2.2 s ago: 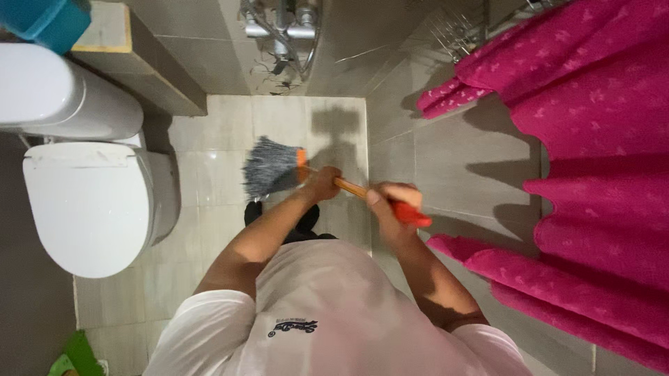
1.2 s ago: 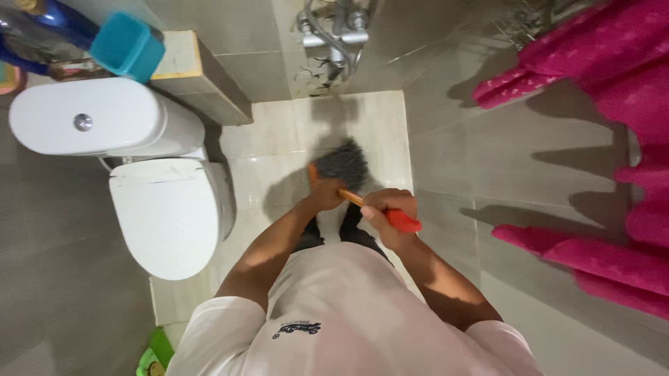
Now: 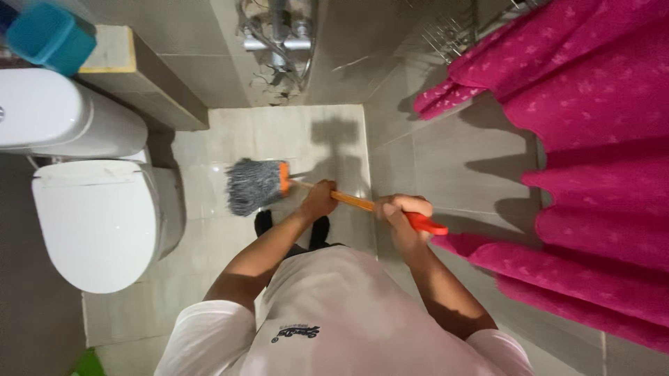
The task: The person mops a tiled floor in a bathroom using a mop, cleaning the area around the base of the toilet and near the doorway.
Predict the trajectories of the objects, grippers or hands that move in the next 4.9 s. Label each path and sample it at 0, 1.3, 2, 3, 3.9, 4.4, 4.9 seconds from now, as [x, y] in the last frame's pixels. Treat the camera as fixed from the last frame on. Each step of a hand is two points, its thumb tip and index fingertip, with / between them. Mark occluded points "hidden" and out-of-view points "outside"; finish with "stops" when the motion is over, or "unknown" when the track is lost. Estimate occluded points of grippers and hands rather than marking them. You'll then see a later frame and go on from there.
orange-handled mop with grey strings: [338, 195] [263, 200] [248, 194] [381, 190] [241, 189] [239, 190] [326, 189]
left hand: [336, 195]/[334, 194] [274, 202]/[276, 198] [261, 195]/[256, 188] [390, 195]/[389, 192] [253, 194]/[254, 190] [248, 187]/[242, 185] [325, 187]/[323, 187]
right hand: [387, 204]/[398, 222] [258, 211]/[276, 221] [307, 202]/[312, 212] [373, 209]/[386, 221] [265, 201]/[280, 209] [285, 204]/[295, 214] [376, 202]/[388, 216]

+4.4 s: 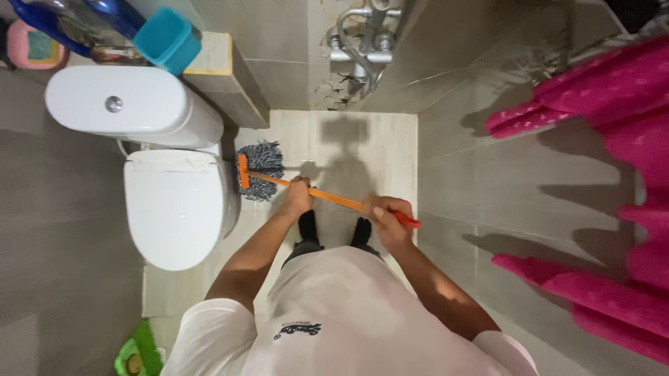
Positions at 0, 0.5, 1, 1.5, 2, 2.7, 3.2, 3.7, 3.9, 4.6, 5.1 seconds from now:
orange-handled mop with grey strings: [316, 193] [400, 200] [454, 213] [408, 222] [314, 219] [354, 228] [449, 235] [442, 243] [413, 249] [300, 249] [329, 262]
left hand: [314, 189]/[309, 187] [388, 196]/[386, 196] [452, 209]/[443, 208] [403, 218]/[404, 215] [316, 220]/[313, 216] [354, 227]/[345, 224] [433, 231]/[435, 227] [429, 243]/[429, 237] [408, 238]/[401, 240] [298, 241]/[294, 239] [327, 250]/[323, 239]
right hand: [376, 213]/[383, 223] [471, 221]/[482, 236] [474, 236]/[483, 246] [421, 258]/[445, 266] [378, 237]/[387, 246] [431, 252]/[438, 266] [527, 298]/[512, 286] [449, 297]/[472, 301] [428, 316]/[448, 318] [357, 284]/[368, 286] [398, 306]/[411, 314]

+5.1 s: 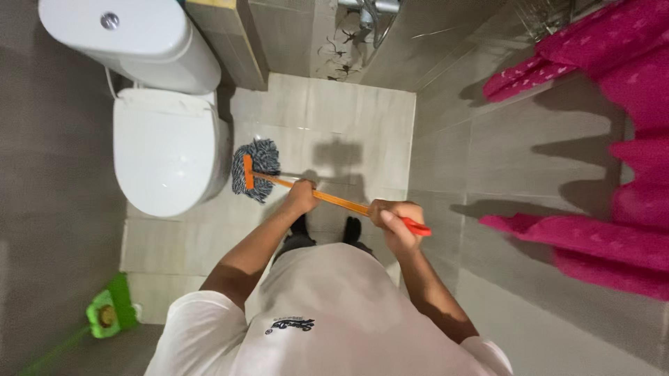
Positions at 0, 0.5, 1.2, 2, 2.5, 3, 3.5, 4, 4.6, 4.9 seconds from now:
orange-handled mop with grey strings: [319, 195] [431, 218] [469, 240] [311, 225] [314, 234] [421, 257] [469, 282] [395, 275] [279, 260] [279, 264]
left hand: [317, 197]/[314, 187] [416, 216]/[410, 213] [450, 236]/[448, 231] [309, 221]/[309, 216] [314, 231]/[312, 224] [409, 247]/[405, 243] [454, 269]/[445, 268] [387, 261]/[388, 259] [278, 252]/[277, 245] [280, 251]/[278, 246]
right hand: [386, 217]/[398, 229] [543, 265]/[554, 280] [523, 289]/[549, 297] [379, 256]/[395, 261] [375, 272]/[393, 281] [487, 316]/[504, 333] [505, 349]/[525, 369] [437, 343]/[460, 351] [318, 308]/[334, 309] [326, 308]/[341, 313]

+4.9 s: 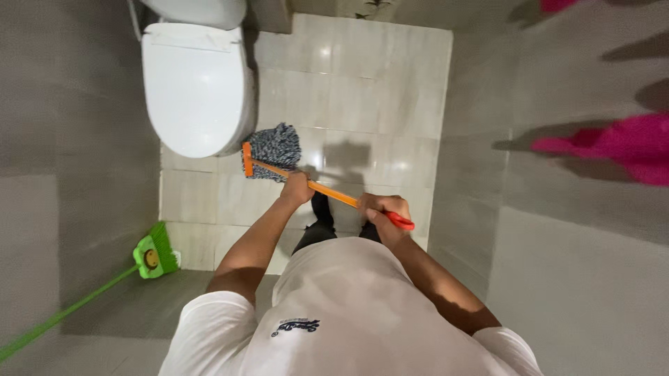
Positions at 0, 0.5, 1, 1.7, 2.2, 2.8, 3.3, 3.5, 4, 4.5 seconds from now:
orange-handled mop with grey strings: [315, 187] [416, 212] [507, 248] [446, 239] [318, 214] [339, 225] [469, 271] [507, 284] [477, 277] [352, 240]
left hand: [312, 185]/[309, 181] [402, 208]/[393, 203] [489, 239]/[477, 236] [424, 230]/[424, 225] [312, 212]/[311, 204] [335, 217]/[331, 212] [449, 258]/[446, 252] [484, 269]/[484, 261] [459, 260]/[460, 255] [351, 227]/[348, 225]
right hand: [370, 213]/[386, 219] [517, 265]/[529, 282] [579, 306]/[589, 323] [516, 306]/[532, 315] [373, 252]/[381, 256] [414, 271]/[424, 285] [593, 367]/outside outside outside [421, 298]/[435, 305]

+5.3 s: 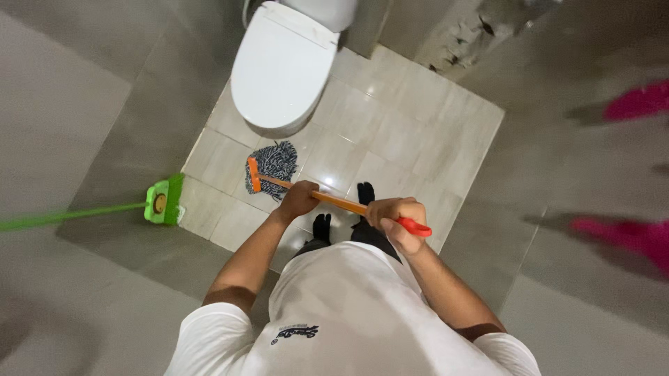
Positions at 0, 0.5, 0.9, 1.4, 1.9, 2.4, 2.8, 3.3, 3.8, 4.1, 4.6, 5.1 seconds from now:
orange-handled mop with grey strings: [319, 196] [311, 143] [350, 126] [387, 94] [370, 118] [335, 217] [323, 256] [329, 235] [356, 161] [362, 168] [367, 255] [361, 302]
left hand: [323, 193]/[315, 195] [354, 139]/[352, 128] [408, 99]/[383, 132] [353, 153]/[358, 161] [355, 149]/[357, 172] [357, 228]/[359, 254] [391, 241]/[390, 270] [366, 290]/[361, 311] [354, 222]/[363, 233] [401, 181]/[402, 209] [444, 223]/[443, 258] outside
right hand: [385, 223]/[391, 228] [341, 151]/[328, 129] [334, 159]/[329, 148] [370, 120]/[375, 118] [368, 131]/[365, 126] [336, 222]/[334, 215] [320, 264]/[324, 252] [333, 236]/[331, 231] [351, 173]/[353, 165] [352, 184]/[351, 181] [360, 264]/[356, 256] [354, 284]/[353, 280]

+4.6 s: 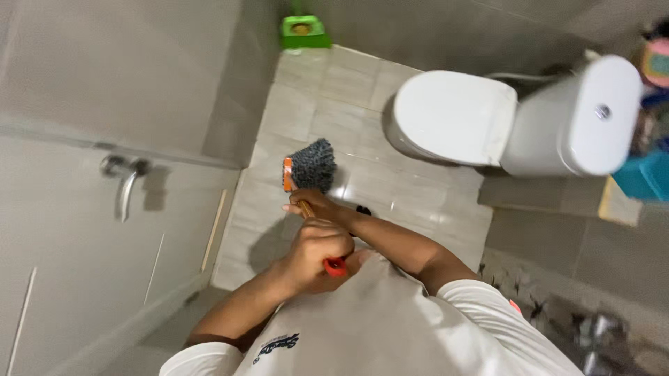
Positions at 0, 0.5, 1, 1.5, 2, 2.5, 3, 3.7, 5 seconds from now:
orange-handled mop with grey strings: [304, 207] [255, 212] [297, 192] [301, 227] [284, 296] [277, 277] [291, 241] [266, 337] [279, 280]
left hand: [364, 255]/[331, 260] [195, 281]/[198, 299] [245, 250]/[257, 268] [317, 235]/[322, 265] [330, 275]/[333, 293] [252, 370]/[264, 365] [245, 333]/[267, 345] [285, 324]/[291, 348] [257, 336]/[281, 356]
right hand: [286, 212]/[292, 207] [264, 212]/[267, 210] [305, 195]/[307, 190] [302, 240]/[307, 230] [290, 295]/[297, 283] [293, 258]/[292, 253] [304, 226]/[304, 224] [280, 326]/[282, 317] [295, 265]/[295, 260]

